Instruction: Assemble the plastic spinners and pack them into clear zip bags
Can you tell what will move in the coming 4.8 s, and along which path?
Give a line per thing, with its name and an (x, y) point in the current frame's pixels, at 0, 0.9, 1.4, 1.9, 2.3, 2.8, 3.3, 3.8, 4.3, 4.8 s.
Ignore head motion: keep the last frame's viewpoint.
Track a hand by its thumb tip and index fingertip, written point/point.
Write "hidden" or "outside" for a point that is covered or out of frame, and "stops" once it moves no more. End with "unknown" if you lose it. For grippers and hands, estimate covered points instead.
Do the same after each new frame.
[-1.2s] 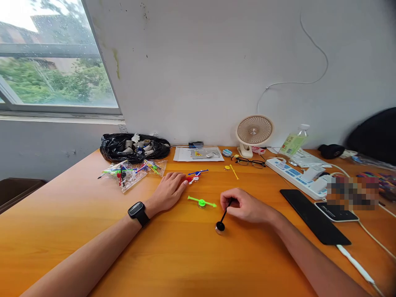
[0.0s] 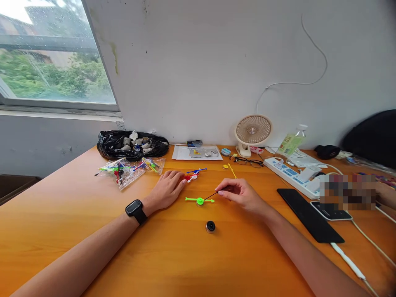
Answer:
green plastic spinner: (200, 200) (200, 201) (196, 199) (192, 197) (194, 194) (195, 187) (194, 187) (193, 183) stops
black spinner arrow: (215, 193) (216, 193) (211, 198) (210, 197) (213, 189) (208, 193) (205, 192) (205, 195) (208, 190) (212, 216)
black round spinner base: (210, 226) (210, 226) (210, 226) (210, 226) (210, 226) (210, 226) (210, 226) (210, 226) (210, 226) (204, 216)
left hand: (186, 181)/(188, 178) (186, 181)/(189, 179) (185, 180)/(187, 174) (184, 179)/(188, 173) (190, 196)/(197, 193) (190, 189)/(197, 184) (192, 190)/(198, 181) (190, 187)/(195, 183) (191, 186)/(197, 180) (192, 186)/(199, 187)
right hand: (217, 193)/(216, 193) (217, 194)/(214, 195) (212, 199)/(208, 200) (210, 200)/(203, 201) (216, 192)/(212, 193) (210, 195)/(204, 194) (210, 196)/(201, 195) (205, 201)/(198, 197) (215, 190)/(212, 192) (218, 214)/(218, 215)

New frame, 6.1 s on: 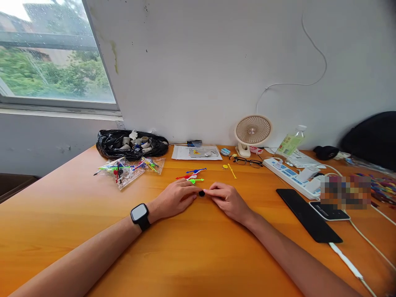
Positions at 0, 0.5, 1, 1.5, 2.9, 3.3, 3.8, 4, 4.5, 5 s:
yellow spinner arrow: (232, 171) (232, 171) (232, 171) (232, 171) (228, 177) (230, 173) (230, 181) (225, 179) (230, 167) (233, 168)
left hand: (195, 195)/(205, 192) (198, 202)/(199, 204) (199, 210)/(201, 202) (192, 189)/(197, 174) (179, 171)/(182, 171) (179, 172)/(182, 173) (180, 171)/(182, 173) (180, 171)/(182, 175) stops
right hand: (210, 194)/(200, 193) (209, 200)/(199, 204) (209, 196)/(202, 194) (230, 170)/(221, 177) (232, 180)/(231, 182) (232, 178)/(225, 176) (232, 178)/(225, 179) (228, 179)/(222, 176) (233, 172)/(227, 171) (238, 173)/(233, 173)

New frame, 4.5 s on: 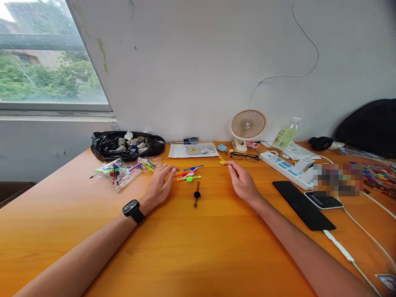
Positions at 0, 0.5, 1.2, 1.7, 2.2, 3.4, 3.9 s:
black spinner arrow: (197, 195) (197, 195) (197, 195) (197, 195) (197, 195) (195, 186) (209, 170)
black round spinner base: (197, 196) (197, 196) (197, 196) (197, 196) (197, 196) (195, 187) (209, 172)
yellow spinner arrow: (225, 163) (228, 164) (228, 165) (227, 166) (227, 178) (202, 190) (213, 178)
yellow round spinner base: (222, 163) (222, 163) (222, 163) (222, 163) (219, 179) (205, 206) (205, 206)
left hand: (176, 170)/(179, 175) (176, 170)/(180, 175) (178, 170)/(181, 177) (178, 171)/(181, 178) (179, 172)/(181, 179) (179, 173)/(181, 179) (181, 176)/(184, 179)
right hand: (229, 168)/(223, 167) (234, 168)/(230, 168) (232, 171)/(227, 170) (234, 173)/(227, 172) (234, 174)/(237, 182) (210, 193)/(203, 195) (212, 184)/(206, 178)

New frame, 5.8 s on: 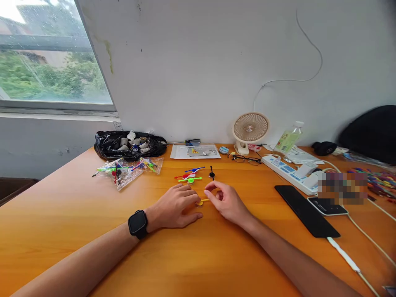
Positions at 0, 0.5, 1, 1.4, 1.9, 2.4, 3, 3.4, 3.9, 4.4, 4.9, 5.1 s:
black spinner arrow: (212, 174) (212, 174) (212, 174) (212, 174) (212, 174) (212, 174) (212, 174) (212, 174) (212, 174) (214, 179) (217, 184) (217, 183)
black round spinner base: (212, 175) (212, 175) (212, 175) (212, 175) (212, 175) (212, 175) (212, 175) (212, 175) (212, 175) (214, 180) (217, 185) (217, 184)
yellow spinner arrow: (202, 200) (217, 218) (229, 231) (200, 199) (198, 195) (196, 195) stops
yellow round spinner base: (200, 203) (217, 219) (229, 229) (199, 203) (195, 197) stops
left hand: (203, 216)/(201, 207) (194, 194)/(200, 185) (195, 194)/(200, 189) (202, 211)/(205, 197) (198, 200)/(203, 188) (197, 194)/(196, 170) (186, 181)/(193, 172) (186, 181)/(193, 173) (185, 179)/(190, 172) (183, 175)/(184, 170) stops
right hand: (204, 192)/(206, 192) (221, 172)/(223, 187) (231, 235)/(221, 222) (199, 200)/(198, 205) (209, 185)/(207, 183) (215, 178)/(214, 184) (211, 183)/(209, 180) (217, 177)/(214, 185) (216, 183)/(214, 173) (221, 182)/(211, 179) (215, 187)/(213, 185) (215, 185)/(214, 182)

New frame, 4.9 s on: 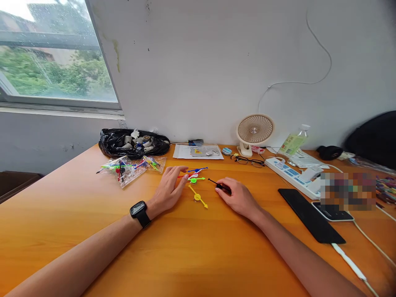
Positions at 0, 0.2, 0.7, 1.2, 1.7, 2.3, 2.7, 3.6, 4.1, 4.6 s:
green plastic spinner: (194, 181) (194, 181) (194, 181) (194, 181) (194, 181) (194, 181) (195, 179) (196, 186) (198, 190) (198, 193)
black spinner arrow: (220, 186) (220, 184) (224, 177) (219, 175) (219, 180) (202, 200) (202, 193) (201, 186) (204, 189) (204, 193)
black round spinner base: (220, 186) (220, 185) (224, 178) (219, 176) (219, 181) (202, 201) (202, 194) (201, 187) (204, 189) (204, 193)
yellow spinner arrow: (197, 197) (197, 197) (197, 197) (198, 197) (196, 189) (193, 184) (193, 183) (194, 188) (196, 192) (195, 196)
yellow round spinner base: (197, 198) (197, 198) (197, 198) (198, 197) (196, 190) (192, 184) (192, 183) hidden hidden hidden
blue plastic spinner: (197, 171) (197, 171) (197, 171) (197, 171) (197, 171) (197, 171) (199, 169) (210, 182) (214, 187) (216, 192)
white plastic spinner: (195, 176) (195, 176) (195, 176) (195, 176) (195, 176) (195, 176) (196, 174) hidden hidden (210, 192)
left hand: (187, 177)/(189, 171) (187, 177)/(189, 171) (188, 177)/(190, 172) (188, 193)/(197, 189) (196, 192)/(196, 190) (195, 187)/(194, 169) (203, 198)/(201, 168) (208, 197)/(215, 185) (207, 197)/(217, 185) (208, 200)/(218, 190)
right hand: (217, 188)/(215, 186) (218, 187)/(216, 183) (223, 180)/(221, 175) (222, 180)/(223, 178) (224, 181)/(220, 181) (207, 198)/(202, 196) (213, 176)/(214, 172) (206, 158)/(204, 151) (202, 157)/(202, 151) (201, 156)/(200, 150)

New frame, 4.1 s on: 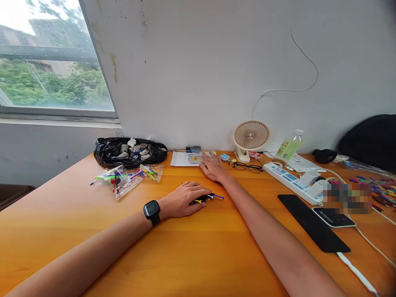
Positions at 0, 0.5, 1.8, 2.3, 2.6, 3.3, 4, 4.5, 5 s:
clear zip bag: (201, 158) (201, 157) (201, 157) (205, 157) (207, 171) (195, 171) (192, 172) stops
left hand: (206, 206)/(216, 194) (207, 210)/(217, 199) (208, 214)/(214, 196) (206, 195)/(204, 167) (202, 189)/(198, 148) (191, 187)/(196, 163) (188, 181)/(199, 171) (191, 184)/(201, 175) (193, 186)/(203, 169)
right hand: (200, 164)/(199, 158) (198, 162)/(197, 157) (208, 158)/(209, 157) (213, 148)/(208, 143) (212, 157)/(200, 152) (216, 182)/(212, 172) (202, 202)/(188, 193) (203, 206)/(180, 186) (209, 216)/(184, 193)

